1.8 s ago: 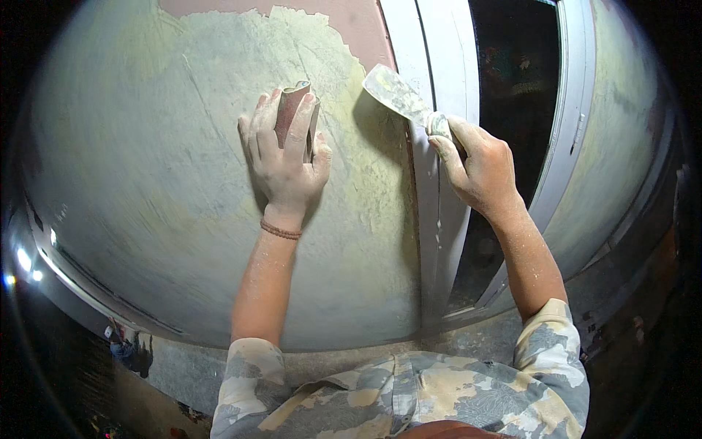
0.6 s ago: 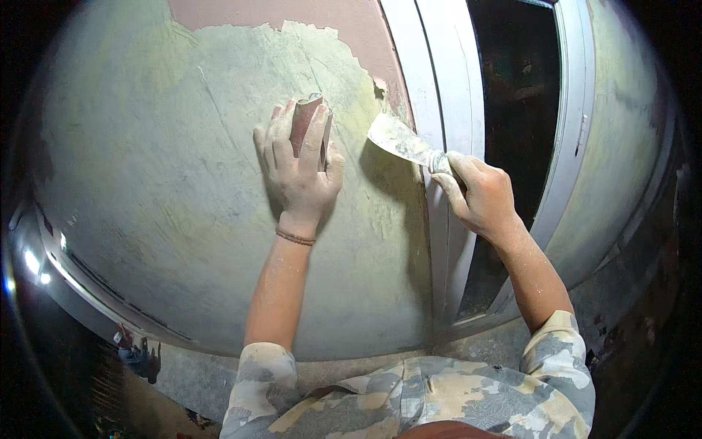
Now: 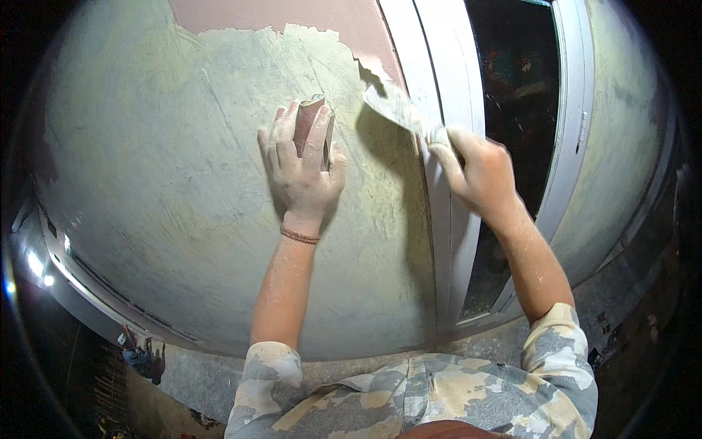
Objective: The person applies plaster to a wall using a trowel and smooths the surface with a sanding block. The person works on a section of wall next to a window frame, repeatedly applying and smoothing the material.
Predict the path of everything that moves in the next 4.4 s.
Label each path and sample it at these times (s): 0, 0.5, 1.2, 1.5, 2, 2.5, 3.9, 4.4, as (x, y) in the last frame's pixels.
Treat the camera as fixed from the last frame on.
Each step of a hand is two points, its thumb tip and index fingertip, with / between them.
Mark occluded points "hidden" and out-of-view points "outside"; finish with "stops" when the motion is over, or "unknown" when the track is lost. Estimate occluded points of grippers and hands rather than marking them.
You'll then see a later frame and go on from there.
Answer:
metal putty knife: (418, 125) (427, 154) (428, 135) (429, 145) (424, 135) (426, 135) (439, 94) (486, 313)
folded reddish-brown sandpaper: (313, 131) (313, 131) (312, 131) (311, 132) (311, 133) (311, 134) (309, 134) (359, 128)
left hand: (330, 148)/(327, 111) (328, 150)/(326, 112) (328, 152)/(326, 112) (327, 152)/(325, 112) (326, 154)/(325, 113) (328, 154)/(325, 115) (328, 153)/(325, 114) (346, 148)/(354, 106)
right hand: (436, 153)/(446, 148) (438, 171)/(445, 162) (443, 165)/(452, 158) (443, 164)/(451, 158) (438, 163)/(449, 157) (441, 161)/(449, 153) (468, 134)/(469, 129) (487, 320)/(487, 323)

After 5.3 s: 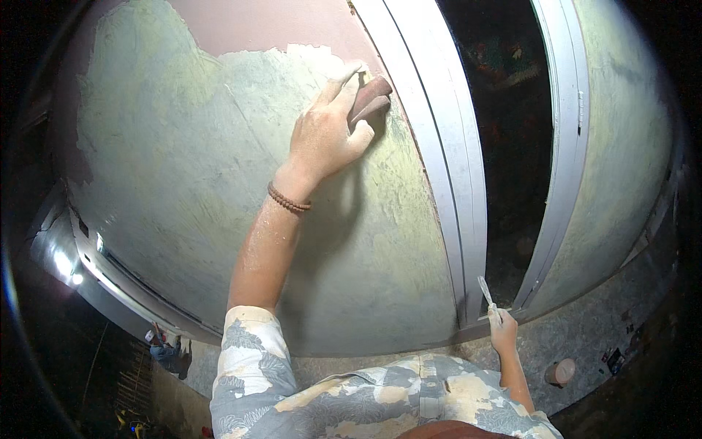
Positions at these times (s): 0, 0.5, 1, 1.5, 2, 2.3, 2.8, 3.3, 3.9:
metal putty knife: (490, 302) (491, 304) (469, 207) (420, 115) (416, 111) (404, 104) (399, 99) (387, 105) (379, 104)
folded reddish-brown sandpaper: (367, 101) (259, 145) (326, 128) (351, 126) (405, 144) (414, 129) (412, 124) (397, 129) (394, 130)
left hand: (355, 124)/(356, 77) (264, 150)/(258, 116) (325, 145)/(315, 103) (338, 155)/(344, 104) (388, 116)/(386, 128) (392, 107)/(394, 114) (384, 108)/(388, 110) (377, 100)/(379, 101) (361, 99)/(368, 109)
right hand: (491, 311)/(492, 314) (489, 314)/(492, 319) (480, 241)/(484, 209) (433, 137)/(444, 126) (434, 134)/(442, 124) (437, 135)/(442, 127) (436, 136)/(440, 128) (423, 125)/(428, 118) (416, 123)/(425, 117)

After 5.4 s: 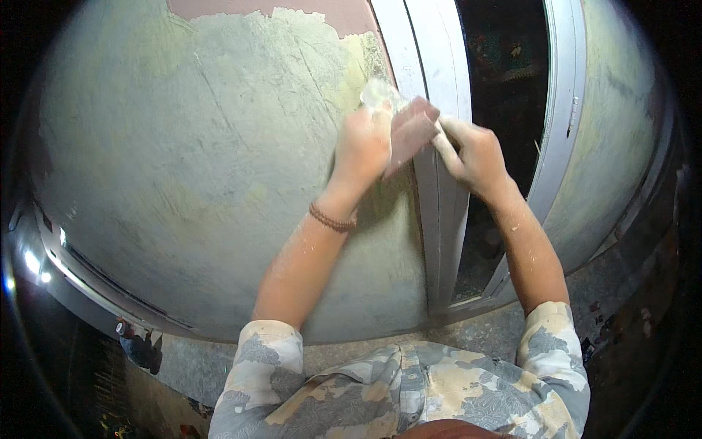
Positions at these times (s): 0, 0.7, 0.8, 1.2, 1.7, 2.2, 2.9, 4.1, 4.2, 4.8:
metal putty knife: (396, 106) (410, 144) (411, 151) (401, 158) (394, 92) (410, 264) (368, 275) (324, 232) stops
folded reddish-brown sandpaper: (410, 133) (420, 174) (420, 181) (401, 186) (394, 123) (401, 285) (384, 301) (437, 113) (438, 138) (455, 81)
left hand: (390, 98)/(396, 99) (397, 120)/(398, 125) (398, 127)/(401, 129) (390, 151)/(394, 170) (380, 97)/(397, 109) (395, 261)/(404, 266) (357, 275)/(366, 274) (309, 222)/(321, 223) (305, 222)/(317, 223) (314, 220)/(326, 224)
right hand: (431, 132)/(435, 127) (435, 152)/(438, 146) (436, 157)/(439, 150) (423, 193)/(429, 163) (414, 161)/(417, 125) (415, 292)/(419, 267) (387, 308)/(393, 297) (434, 133)/(439, 133) (439, 171)/(440, 164) (455, 117)/(455, 105)

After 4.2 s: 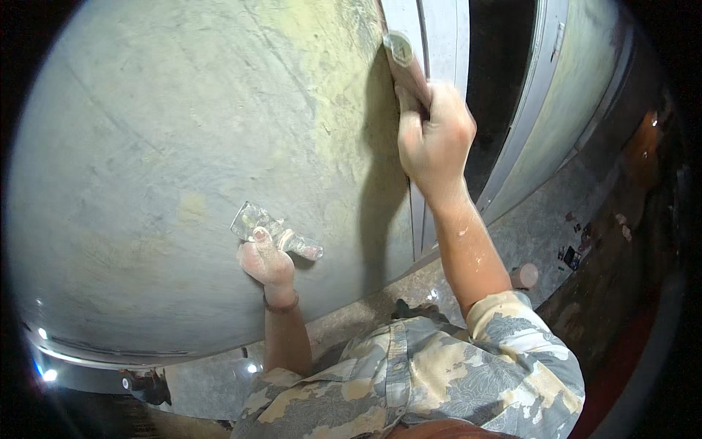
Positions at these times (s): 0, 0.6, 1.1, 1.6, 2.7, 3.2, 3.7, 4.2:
metal putty knife: (278, 233) (282, 227) (283, 229) (278, 231) (373, 177) (471, 36) outside (232, 11)
folded reddish-brown sandpaper: (408, 72) outside outside (417, 243) (341, 232) outside (447, 18) outside
left hand: (254, 228)/(270, 220) (264, 218)/(280, 217) (265, 222)/(278, 218) (256, 218)/(273, 217) (342, 238)/(334, 214) outside (444, 8)/outside outside
right hand: (418, 115)/(417, 106) (444, 39)/(441, 23) outside (419, 245)/(420, 242) (371, 254)/(377, 220) (471, 91)/(493, 22) (419, 68)/(398, 38) outside

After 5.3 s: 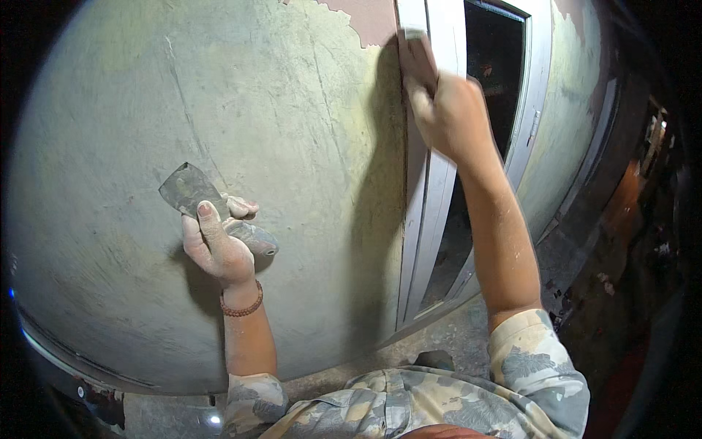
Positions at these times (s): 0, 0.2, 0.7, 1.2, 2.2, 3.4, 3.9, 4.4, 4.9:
metal putty knife: (222, 216) (222, 213) (383, 269) (389, 270) (409, 129) (403, 90) (374, 54) (363, 54) (344, 42)
folded reddish-brown sandpaper: (419, 64) (410, 230) (386, 306) (358, 291) (245, 71) (240, 71) (240, 73) (246, 73) (251, 72)
left hand: (198, 202)/(219, 200) (204, 198)/(223, 198) (369, 269)/(384, 268) (366, 289)/(356, 273) (279, 90)/(254, 40) (251, 99)/(245, 41) (251, 99)/(246, 41) (251, 101)/(230, 44) (257, 99)/(234, 42)
right hand: (416, 91)/(425, 97) (410, 251)/(409, 237) (380, 319)/(374, 304) (384, 306)/(382, 287) (423, 175)/(417, 136) (421, 123)/(409, 90) (412, 104)/(394, 75) (393, 90)/(370, 64) (368, 73)/(345, 45)

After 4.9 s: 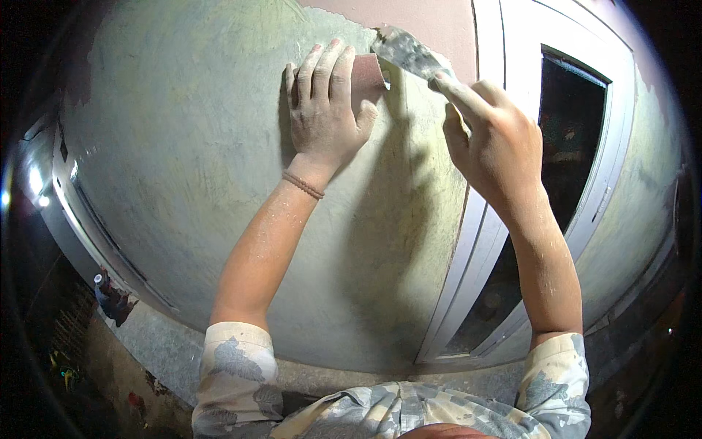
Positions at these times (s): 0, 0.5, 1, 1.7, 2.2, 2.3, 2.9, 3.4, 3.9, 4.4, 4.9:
metal putty knife: (434, 74) (414, 57) (425, 72) (396, 48) (394, 45) (385, 41) (389, 43) (371, 35) (366, 33) (472, 131) (488, 162)
folded reddish-brown sandpaper: (362, 79) (361, 77) (364, 92) (362, 95) (367, 95) (367, 94) (367, 96) (367, 95) (368, 96) (362, 100) (356, 97)
left hand: (363, 102)/(352, 51) (362, 101)/(349, 50) (377, 102)/(354, 65) (374, 105)/(355, 66) (375, 107)/(356, 66) (375, 107)/(356, 67) (378, 109)/(357, 67) (378, 110)/(359, 69) (378, 109)/(359, 67) (373, 117)/(359, 73) (360, 116)/(356, 74)
right hand: (450, 104)/(435, 77) (447, 98)/(432, 74) (444, 95)/(429, 74) (427, 82)/(415, 64) (417, 66)/(401, 49) (416, 67)/(395, 46) (415, 60)/(397, 43) (412, 56)/(392, 43) (385, 45)/(370, 28) (492, 171)/(481, 139) (495, 189)/(493, 159)

